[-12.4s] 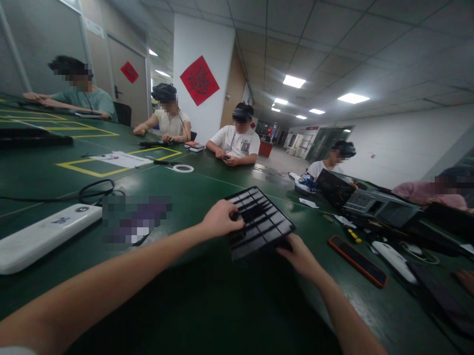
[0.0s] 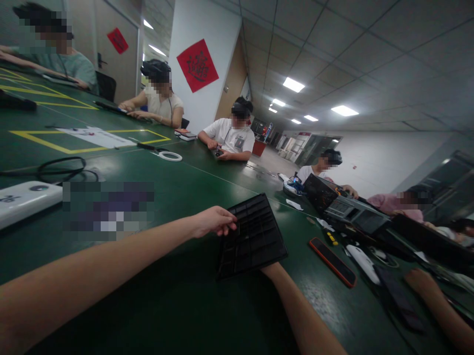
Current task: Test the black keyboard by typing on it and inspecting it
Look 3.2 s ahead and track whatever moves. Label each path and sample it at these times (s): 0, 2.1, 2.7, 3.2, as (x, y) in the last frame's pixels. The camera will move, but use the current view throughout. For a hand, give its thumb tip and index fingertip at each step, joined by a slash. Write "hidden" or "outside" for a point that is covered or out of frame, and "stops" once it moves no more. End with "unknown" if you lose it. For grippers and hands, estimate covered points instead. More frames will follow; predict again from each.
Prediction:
black keyboard with grid pattern: (250, 236) (251, 235) (205, 180) hidden
left hand: (238, 220)/(237, 224) (240, 233)/(238, 225) (207, 182)/(193, 186) unknown

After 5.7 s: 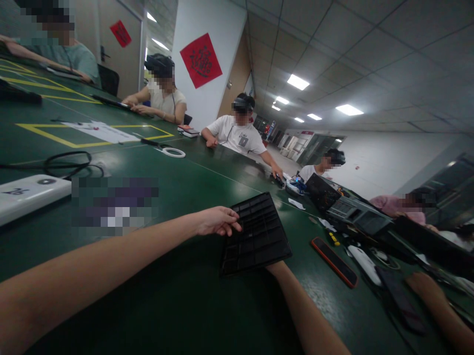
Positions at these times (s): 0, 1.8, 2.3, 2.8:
black keyboard with grid pattern: (254, 234) (256, 234) (216, 185) (164, 168)
left hand: (241, 222)/(238, 220) (244, 235)/(243, 224) (214, 188)/(203, 188) (172, 171)/(162, 169)

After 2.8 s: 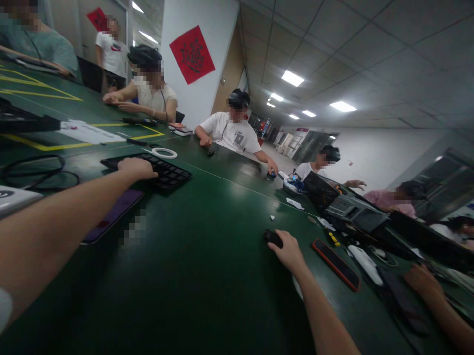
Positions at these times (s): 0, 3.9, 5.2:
black keyboard with grid pattern: (152, 172) (258, 245) (174, 186)
left hand: (161, 175)/(149, 173) (240, 224)/(238, 228) unknown

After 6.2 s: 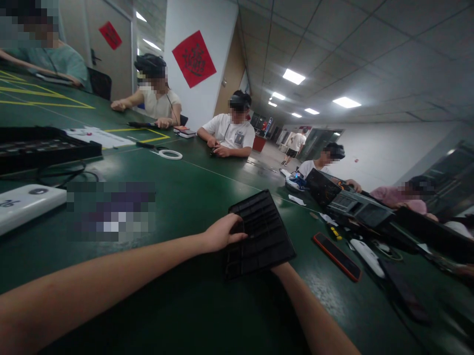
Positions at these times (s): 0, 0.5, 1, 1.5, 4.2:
left hand: (246, 237)/(244, 226) (219, 213)/(223, 211) (234, 216)/(234, 219) (242, 224)/(238, 227) (243, 237)/(241, 224)

